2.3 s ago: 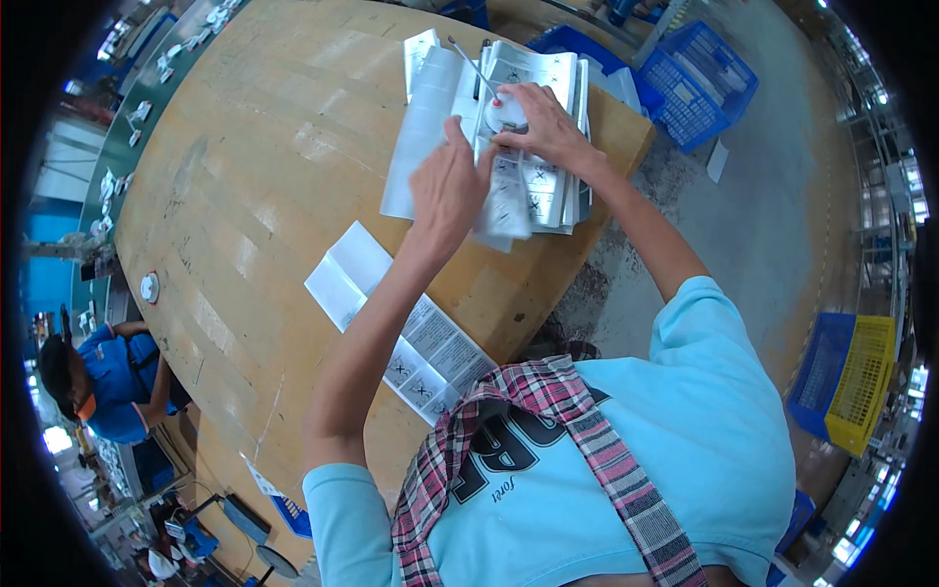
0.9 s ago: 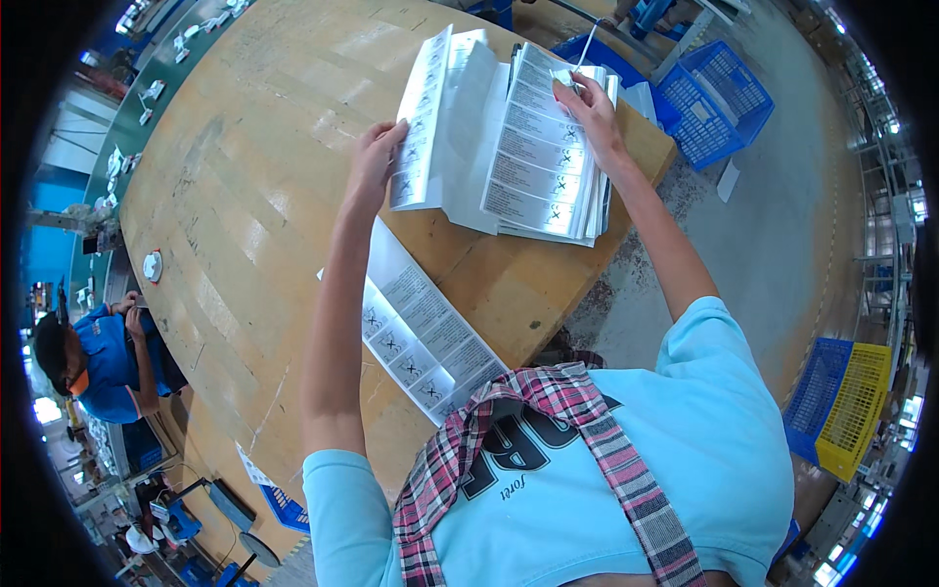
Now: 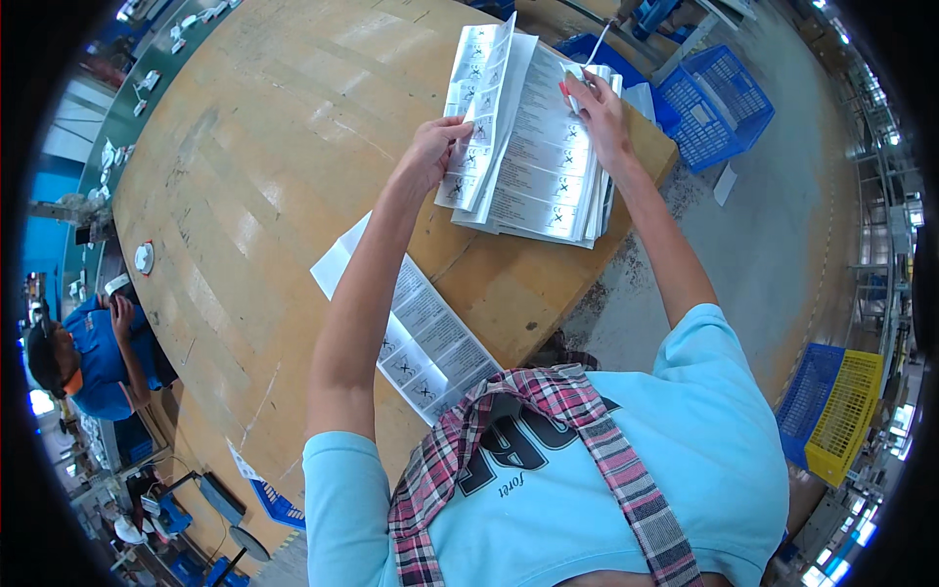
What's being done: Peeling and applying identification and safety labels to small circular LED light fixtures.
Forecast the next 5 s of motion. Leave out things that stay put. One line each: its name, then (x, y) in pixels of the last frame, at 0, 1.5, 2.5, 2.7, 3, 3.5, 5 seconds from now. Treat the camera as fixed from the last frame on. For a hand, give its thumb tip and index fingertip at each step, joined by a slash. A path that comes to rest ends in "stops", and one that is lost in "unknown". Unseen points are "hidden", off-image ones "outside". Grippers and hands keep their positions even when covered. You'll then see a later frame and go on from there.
round white LED fixture with wire: (575, 88) (472, 95) (447, 79) stops
full silver label sheet: (546, 154) (546, 154) (551, 134) (544, 143) (526, 136) (293, 396) (320, 413)
creased label sheet with white backing: (481, 117) (466, 140) stops
left hand: (472, 121)/(478, 120) (553, 205)/(544, 166) (517, 199)/(514, 185) (534, 235)/(530, 218) (476, 204)/(475, 199) (241, 382)/(253, 366) (361, 441)/(331, 417)
right hand: (565, 80)/(569, 73) (463, 94)/(474, 52) (597, 74)/(594, 64) (585, 95)/(581, 86) (568, 124)/(563, 106) (395, 227)/(374, 200) (406, 324)/(374, 335)

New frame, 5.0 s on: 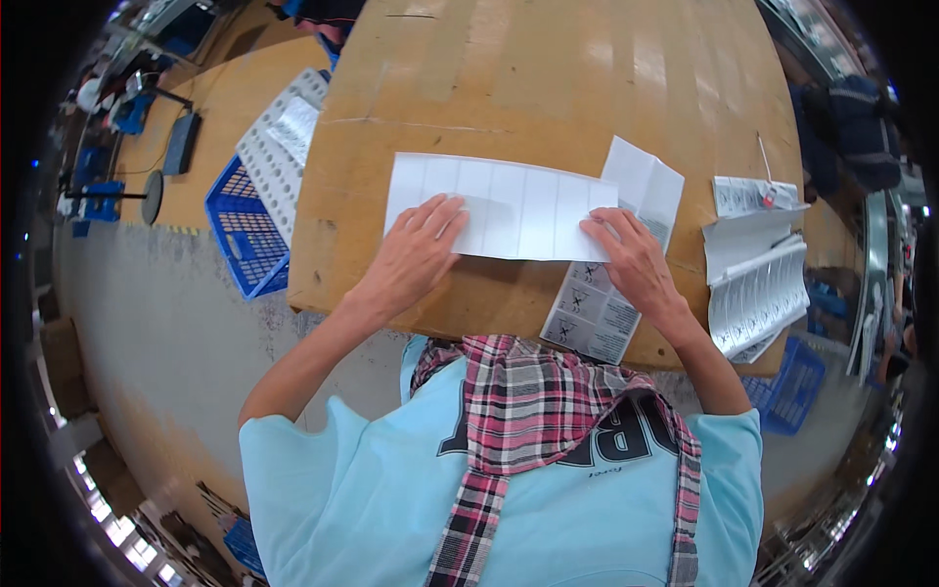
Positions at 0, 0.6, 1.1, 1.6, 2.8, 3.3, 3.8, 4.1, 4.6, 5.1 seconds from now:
full silver label sheet: (502, 208) (514, 202) (518, 204) (519, 204) (506, 204) (516, 201) (523, 201) (521, 200) (517, 199) (513, 198)
left hand: (446, 259)/(464, 216) (414, 207)/(415, 208) (414, 179)/(409, 179) (411, 181)/(403, 170) (411, 182)/(396, 159) (413, 180)/(419, 160) (430, 199)/(495, 206) (428, 200)/(491, 214) (428, 207)/(487, 219) (439, 242)/(482, 212)
right hand: (612, 251)/(593, 227) (622, 236)/(621, 230) (616, 221)/(629, 204) (614, 218)/(626, 203) (618, 215)/(630, 208) stops

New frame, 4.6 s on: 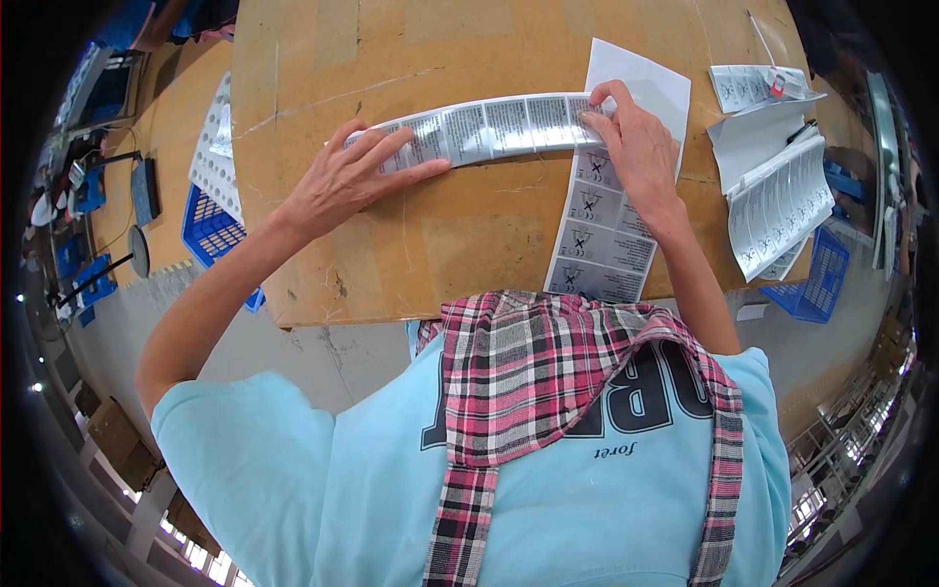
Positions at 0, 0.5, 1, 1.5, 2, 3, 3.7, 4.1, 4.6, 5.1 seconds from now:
partly used silver label sheet: (610, 183) (610, 183) (610, 183) (619, 163) (640, 185) (655, 197) stops
full silver label sheet: (472, 132) (475, 130) (480, 123) (468, 126) (459, 122) (448, 96) (459, 127) (543, 105) (581, 118) (429, 114)
left hand: (378, 171)/(444, 166) (401, 205)/(436, 160) (404, 205)/(433, 157) (393, 210)/(425, 155) (398, 197)/(422, 155) (437, 134)/(432, 127) (481, 86)/(467, 82) (413, 114)/(403, 127) (383, 41)/(377, 11) (390, 134)/(386, 138)
right hand: (589, 115)/(603, 108) (596, 114)/(608, 106) (519, 162)/(474, 144) (611, 168)/(572, 143) (636, 165)/(619, 143) (528, 131)/(534, 124) (545, 73)/(556, 72) (673, 72)/(672, 72) (724, 115)/(724, 110) (768, 165)/(768, 164)

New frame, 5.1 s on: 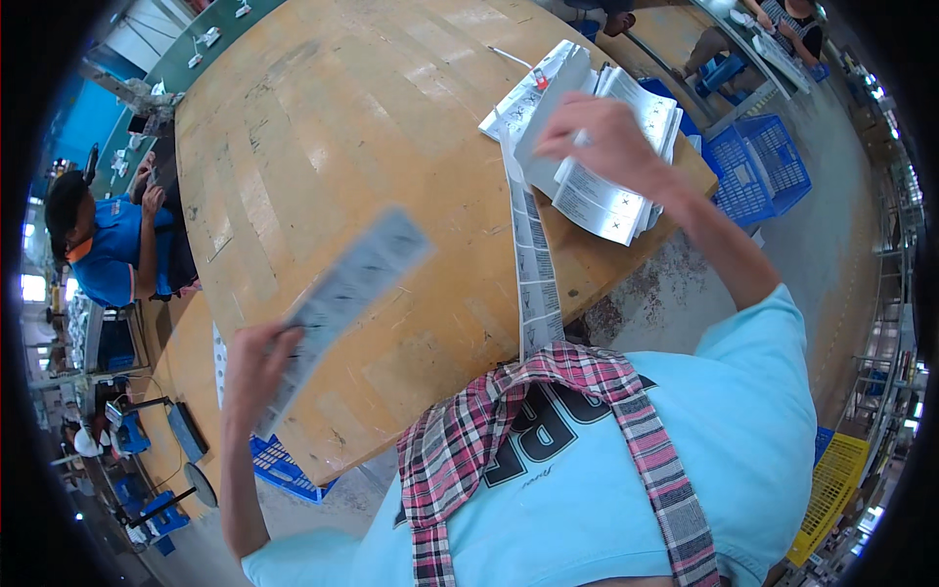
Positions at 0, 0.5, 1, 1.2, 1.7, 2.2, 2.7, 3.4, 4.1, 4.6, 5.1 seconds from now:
round white LED fixture with wire: (547, 73) (547, 73) (547, 73) (547, 73) (547, 73) (547, 73) (547, 73) (499, 72) (586, 69) (578, 67) (579, 73)
partly used silver label sheet: (533, 249) (533, 249) (510, 235) (459, 239) (420, 262) (414, 270) (415, 274) (420, 279) (418, 271) (422, 295) (460, 333)
full silver label sheet: (337, 305) (512, 152) (583, 101) (570, 105) (566, 108) (567, 113) (568, 135) stops
creased label sheet with white backing: (555, 117) (555, 117) (555, 117) (555, 117) (555, 117) (555, 117) (532, 114) (539, 119) stops
left hand: (299, 334)/(302, 337) (478, 182)/(493, 181) (499, 232)/(460, 171) (435, 237)/(413, 195) (392, 257)/(389, 233) (383, 262)/(388, 242) (388, 266)/(391, 248) (393, 273)/(395, 258) (393, 266)/(398, 253) (394, 278)/(394, 264) (507, 163)/(461, 134)
right hand: (531, 165)/(539, 162) (515, 187)/(498, 171) (589, 101)/(595, 103) (571, 110)/(585, 101) (574, 112)/(600, 83) (577, 82)/(582, 73) (555, 59)/(558, 57) (473, 71)/(483, 62) (567, 70)/(586, 66) (563, 63)/(580, 56) (584, 53)/(596, 52)

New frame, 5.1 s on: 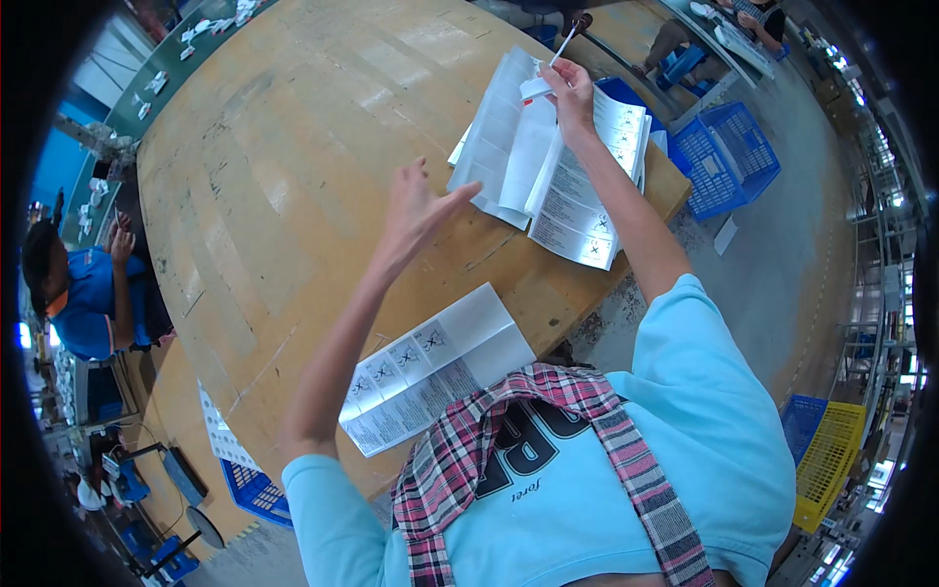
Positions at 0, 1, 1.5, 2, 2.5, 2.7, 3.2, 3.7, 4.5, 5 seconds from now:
round white LED fixture with wire: (537, 88) (546, 88) (509, 109) (507, 112) (507, 128) (509, 128) (494, 148) (489, 124) (470, 116) hidden
full silver label sheet: (528, 158) (511, 134) (508, 140) (505, 141) (506, 152) (504, 154) (503, 158) hidden hidden hidden
creased label sheet with white backing: (499, 135) (515, 132) (515, 138) (515, 141) (514, 150) (512, 150) (510, 151) (479, 165) stops
left hand: (469, 191)/(420, 163) (490, 183)/(498, 151) (483, 185)/(488, 155) (476, 188)/(482, 160) (507, 187)/(487, 152) (495, 192)/(479, 165) (485, 191)/(475, 166) (443, 218)/(440, 199) (416, 294)/(405, 281) (415, 343)/(405, 331)
right hand: (541, 65)/(554, 62) (548, 67)/(574, 56) (516, 105)/(539, 83) (499, 118)/(496, 96) (521, 137)/(515, 117) (521, 142)/(517, 124) (510, 158)/(504, 143) (506, 138)/(510, 134) (493, 114)/(494, 107) (455, 253)/(456, 246)

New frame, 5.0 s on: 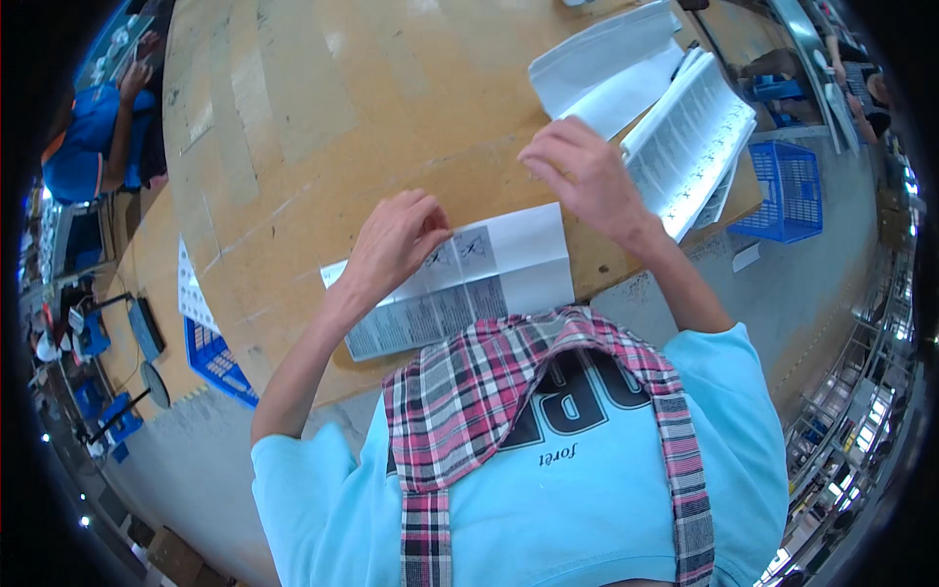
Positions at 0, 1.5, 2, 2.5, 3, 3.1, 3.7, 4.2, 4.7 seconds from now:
round white LED fixture with wire: hidden (399, 99) (379, 110) stops
partly used silver label sheet: (458, 283) (461, 279) (425, 240) (428, 251) (424, 259) (426, 261) (430, 263) (434, 264) (422, 247)
left hand: (444, 240)/(437, 224) (446, 237)/(444, 231) (400, 199)/(409, 181) (390, 198)/(414, 187) (406, 190)/(421, 205) (412, 193)/(425, 206) (421, 206)/(431, 214) (426, 218)/(435, 208) (377, 192)/(394, 201)
right hand: (534, 159)/(537, 152) (457, 103)/(445, 102) (472, 136)/(465, 116) (425, 198)/(424, 176) (425, 204)/(430, 189) (427, 205)/(435, 191) (435, 212)/(443, 198) (442, 219)/(449, 207) (450, 197)/(454, 155)

